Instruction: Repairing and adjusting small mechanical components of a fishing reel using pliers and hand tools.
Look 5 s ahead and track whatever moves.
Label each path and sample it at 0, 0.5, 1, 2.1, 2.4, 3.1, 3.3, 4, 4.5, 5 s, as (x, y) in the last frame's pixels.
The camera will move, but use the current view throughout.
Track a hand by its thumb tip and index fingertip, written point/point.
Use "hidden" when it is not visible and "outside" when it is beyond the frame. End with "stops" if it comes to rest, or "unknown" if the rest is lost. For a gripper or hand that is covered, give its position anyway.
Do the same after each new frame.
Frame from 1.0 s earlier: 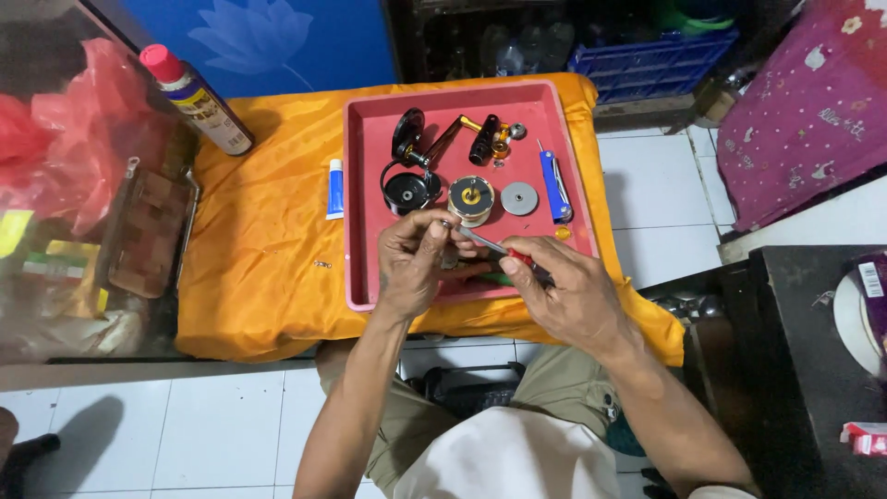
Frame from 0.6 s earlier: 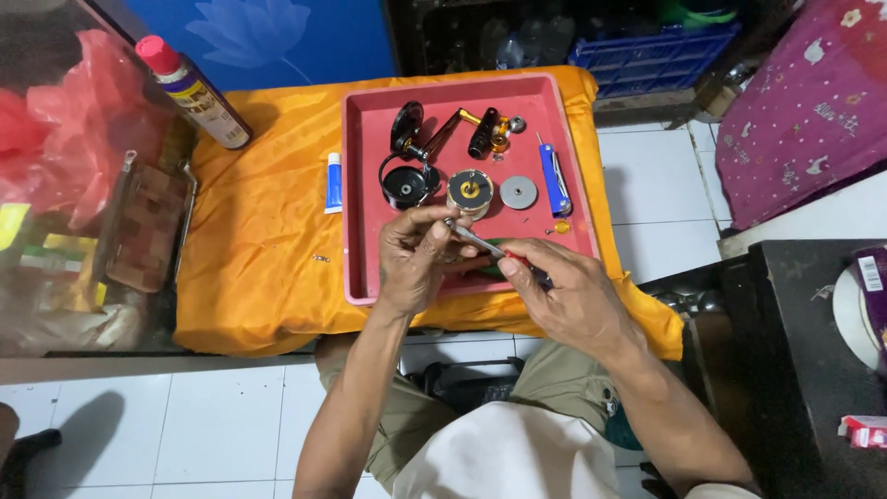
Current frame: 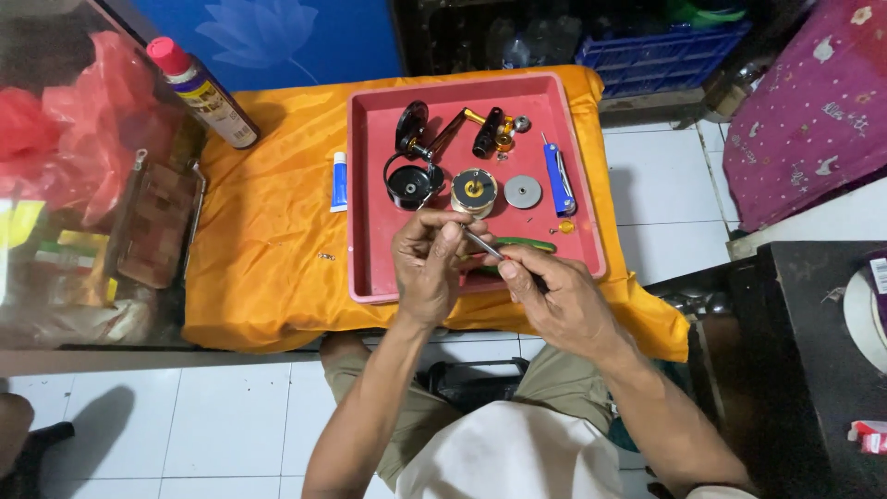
screwdriver with red and black handle: (496, 254) (489, 253) (489, 269) (442, 259) (431, 257) stops
small metal bearing: (459, 227) (462, 216) (454, 220) (456, 216) (476, 224) (482, 238) stops
left hand: (455, 224)/(464, 217) (457, 212)/(465, 209) (438, 220)/(467, 219) (448, 209)/(461, 246) (473, 219)/(482, 253) (477, 240)/(495, 265) (482, 244)/(491, 272) (489, 233)/(511, 267) (480, 241)/(505, 268) (480, 241)/(494, 271)
right hand: (508, 266)/(487, 272) (497, 260)/(494, 298) (488, 257)/(482, 271) (457, 245)/(467, 247) (474, 269)/(485, 238) (487, 231)/(481, 235) (490, 236)/(482, 238) (488, 238)/(484, 239) (487, 235)/(480, 238) (490, 236)/(479, 227)

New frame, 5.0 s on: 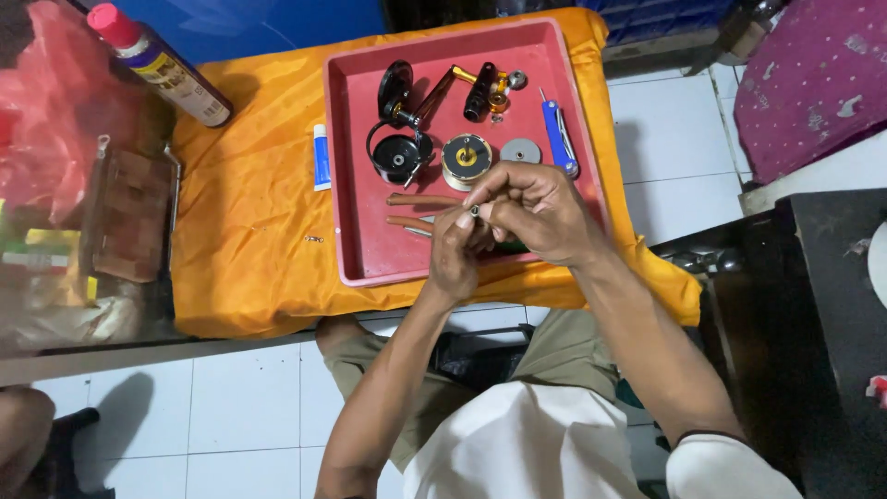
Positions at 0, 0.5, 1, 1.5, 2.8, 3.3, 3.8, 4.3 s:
left hand: (471, 215)/(488, 247) (468, 219)/(471, 248) (475, 215)/(472, 245) (467, 215)/(467, 244) (477, 215)/(479, 250) (478, 206)/(478, 240) stops
right hand: (481, 209)/(468, 200) (475, 213)/(469, 204) (487, 213)/(474, 200) (477, 215)/(468, 200) (484, 218)/(475, 208) (491, 207)/(481, 197) (494, 204)/(486, 199) (495, 204)/(489, 202)

